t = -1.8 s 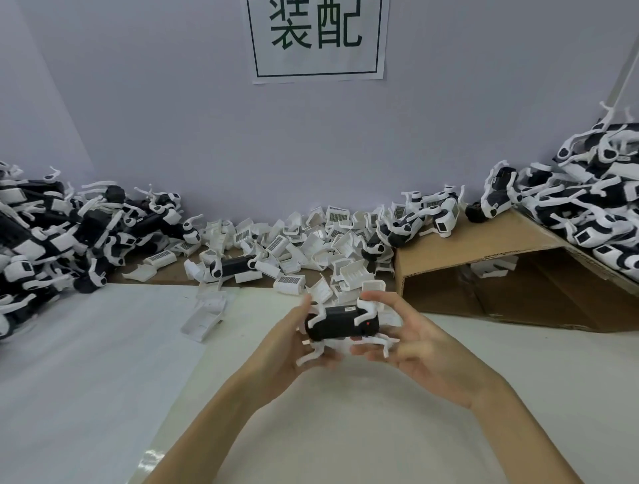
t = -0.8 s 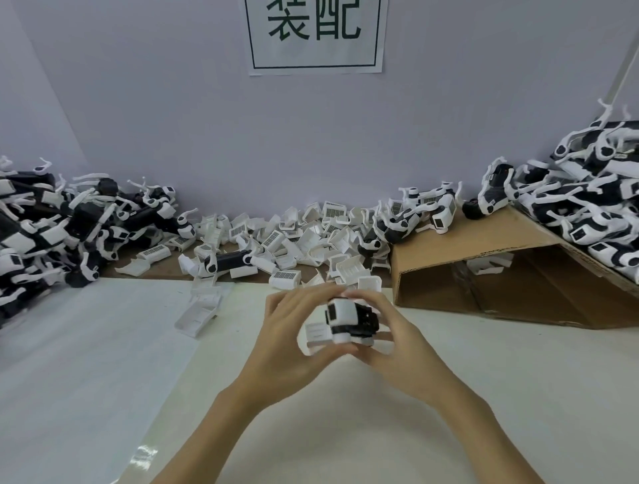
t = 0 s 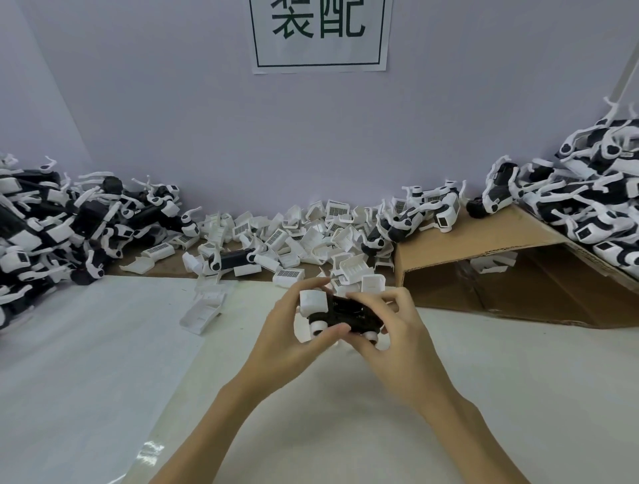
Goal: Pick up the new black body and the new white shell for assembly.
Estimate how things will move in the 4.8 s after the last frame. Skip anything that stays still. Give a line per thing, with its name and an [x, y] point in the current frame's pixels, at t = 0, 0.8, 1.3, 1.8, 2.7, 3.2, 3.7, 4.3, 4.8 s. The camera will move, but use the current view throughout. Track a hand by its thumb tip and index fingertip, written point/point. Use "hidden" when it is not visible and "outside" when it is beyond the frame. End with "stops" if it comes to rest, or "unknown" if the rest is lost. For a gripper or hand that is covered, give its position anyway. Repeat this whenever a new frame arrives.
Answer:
black robot dog body with white legs: [344, 315] [294, 335] [342, 298] [339, 311] [323, 324] [312, 318] [319, 320] [330, 327] [340, 337]
white shell with grille: [389, 317] [389, 317] [389, 317] [389, 317] [389, 317] [379, 308] [366, 299] [389, 314] [389, 306]
left hand: [344, 321]/[335, 284] [234, 275]/[283, 309] [317, 292]/[324, 287] [329, 308]/[322, 283] [319, 297]/[310, 300] [294, 283]/[297, 298] [298, 286]/[303, 303] [304, 287]/[318, 306] [317, 295]/[330, 312]
right hand: [343, 333]/[349, 292] [301, 370]/[320, 313] [366, 295]/[347, 319] [343, 339]/[338, 311] [356, 315]/[353, 292] [370, 322]/[386, 303] [373, 301]/[372, 294] [390, 282]/[373, 294] [371, 307]/[371, 302]

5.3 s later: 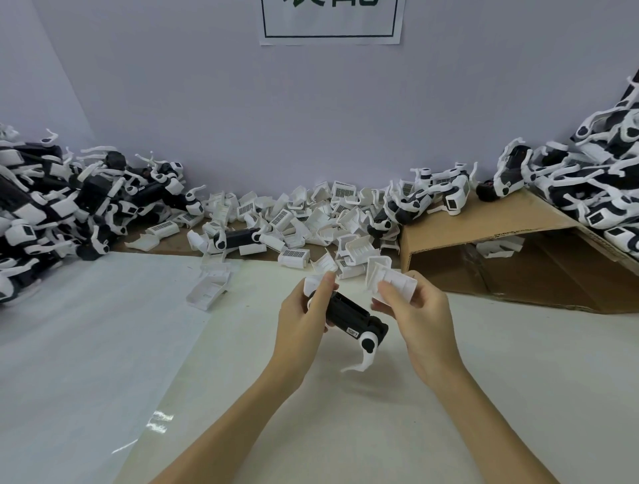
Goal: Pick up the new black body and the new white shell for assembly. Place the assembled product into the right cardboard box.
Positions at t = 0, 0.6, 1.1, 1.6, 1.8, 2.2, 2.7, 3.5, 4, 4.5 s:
black robot dog body with white legs: [348, 315] [345, 313] [344, 315] [361, 294] [355, 301] [350, 300] [348, 316] [351, 300] [348, 299] outside
white shell with grille: [395, 286] [360, 285] [343, 304] [366, 282] [359, 291] [357, 292] [353, 318] [361, 296] [358, 290] hidden
left hand: [325, 273]/[336, 290] [321, 269]/[333, 294] [313, 270]/[332, 300] [338, 278]/[344, 291] [348, 284]/[344, 298] [355, 299]/[343, 288] [347, 328]/[352, 265] [357, 311]/[344, 275] [351, 292]/[338, 291] [272, 245]/[293, 274]
right hand: [380, 285]/[378, 283] [374, 297]/[357, 277] [333, 319]/[333, 297] [363, 311]/[362, 266] [356, 316]/[351, 274] [354, 320]/[351, 281] [355, 319]/[351, 303] [354, 315]/[357, 278] [354, 312]/[353, 272] [606, 83]/[563, 114]

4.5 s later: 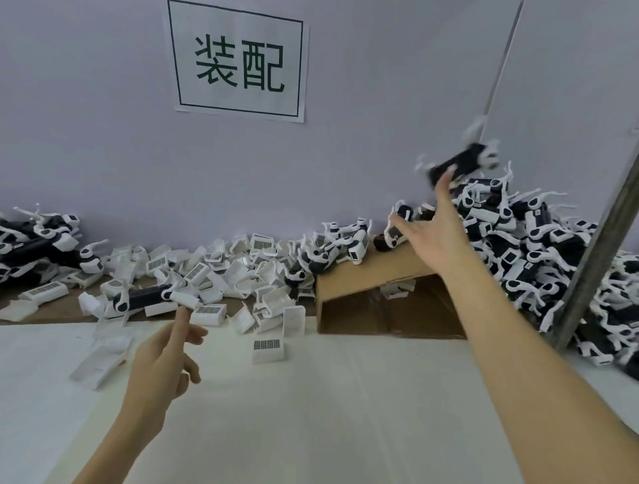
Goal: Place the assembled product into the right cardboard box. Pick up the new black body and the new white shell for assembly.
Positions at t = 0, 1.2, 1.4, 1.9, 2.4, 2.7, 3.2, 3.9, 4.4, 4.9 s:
black robot dog body with white legs: [143, 297] [144, 294] [149, 295] [256, 338] [266, 339] [254, 339] [260, 347] [261, 356] [244, 357] [205, 371]
left hand: [179, 307]/[203, 334] [135, 302]/[139, 283] [147, 295]/[146, 280] [246, 348]/[245, 331] [239, 339]/[201, 296] [223, 334]/[228, 326] [224, 321]/[240, 324] [256, 356]/[260, 328] [208, 324]/[232, 325] [135, 321]/[192, 346]
right hand: [436, 174]/[419, 189] [255, 348]/[241, 361] [256, 348]/[242, 361] [269, 334]/[268, 336] [286, 325]/[272, 332] [270, 332]/[263, 339] [275, 333]/[274, 310] [257, 375]/[253, 343] [241, 377]/[252, 329] [205, 411]/[220, 334]

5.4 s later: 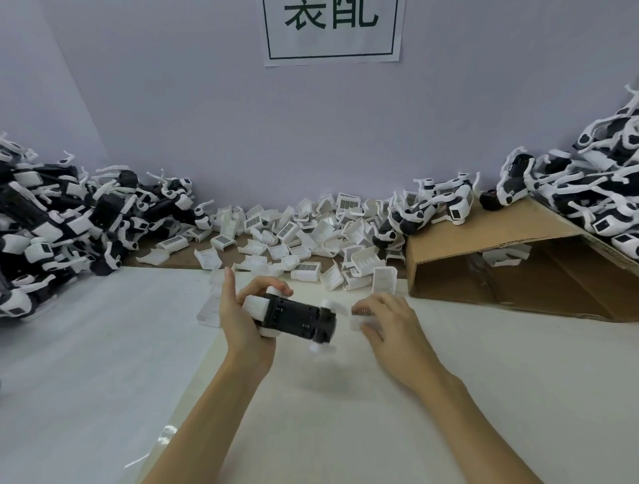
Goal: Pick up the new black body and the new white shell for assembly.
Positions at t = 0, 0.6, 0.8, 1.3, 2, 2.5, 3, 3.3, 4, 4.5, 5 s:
black robot dog body with white legs: [294, 317] [326, 300] [334, 308] [339, 311] [338, 318] [339, 317] [342, 323] [343, 308] [363, 320] [338, 306] [341, 318]
white shell with grille: [363, 319] [366, 288] [355, 296] [345, 302] [341, 305] [341, 306] [344, 320] [344, 313] [367, 313] [349, 299] [345, 307]
left hand: [235, 265]/[281, 293] [322, 313]/[307, 295] [323, 286]/[325, 292] [323, 287]/[333, 288] [322, 283]/[335, 296] [322, 279]/[331, 296] [324, 311]/[337, 288] [336, 304]/[330, 291] [351, 323]/[348, 286] [339, 295]/[330, 298] [333, 295]/[329, 310]
right hand: [364, 325]/[353, 310] [372, 291]/[374, 277] [356, 306]/[354, 284] [352, 311]/[339, 286] [335, 330]/[339, 292] [338, 324]/[335, 288] [345, 322]/[339, 306] [338, 328]/[342, 293] [376, 295]/[368, 326] [343, 322]/[341, 291] [340, 327]/[338, 291]

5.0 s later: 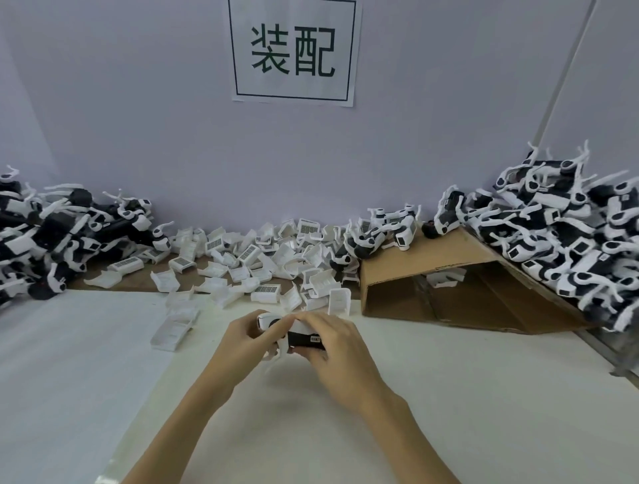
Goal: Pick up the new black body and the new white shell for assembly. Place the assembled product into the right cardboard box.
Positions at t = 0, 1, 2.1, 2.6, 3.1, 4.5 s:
black robot dog body with white legs: hidden hidden [130, 290] [311, 325] [296, 326] [299, 316]
left hand: [289, 314]/[286, 329] [254, 315]/[256, 329] [143, 297]/[143, 288] [303, 335]/[310, 327] [281, 320]/[283, 309] [281, 302]/[289, 307]
right hand: [295, 345]/[295, 311] [310, 320]/[293, 323] [295, 322]/[280, 333] [354, 296]/[338, 305] [320, 323]/[314, 322] [315, 318]/[317, 292]

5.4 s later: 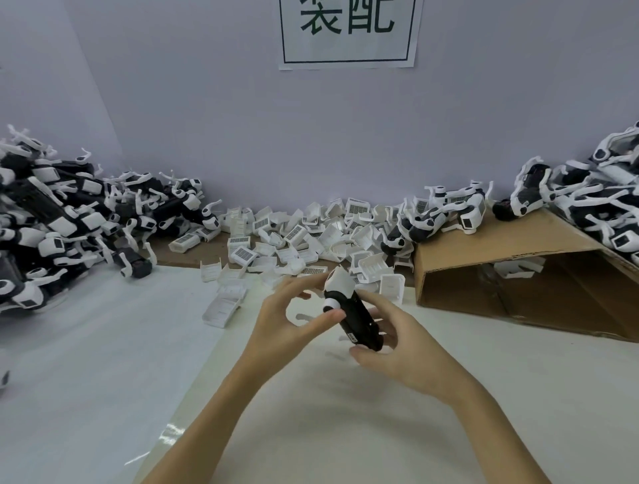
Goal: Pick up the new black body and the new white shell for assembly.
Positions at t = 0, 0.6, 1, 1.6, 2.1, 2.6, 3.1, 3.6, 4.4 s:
black robot dog body with white legs: [354, 314] [341, 295] [357, 306] [365, 310] [346, 315] [325, 306] [323, 306] [340, 313] [352, 325]
white shell with grille: [391, 288] [391, 288] [391, 288] [391, 288] [391, 288] [390, 286] [389, 280] [400, 294] [405, 310]
left hand: [338, 308]/[331, 270] [324, 292]/[325, 289] [350, 328]/[340, 272] [370, 342]/[355, 276] [340, 311]/[333, 299] [313, 286]/[310, 289] [310, 284]/[308, 293] [317, 282]/[324, 309] [329, 293]/[328, 318]
right hand: [350, 349]/[348, 295] [363, 313]/[364, 283] [363, 335]/[364, 283] [366, 324]/[364, 284] [345, 340]/[361, 291] [375, 303]/[377, 279] [379, 285]/[385, 261] [400, 291]/[394, 275] [383, 305]/[407, 278]

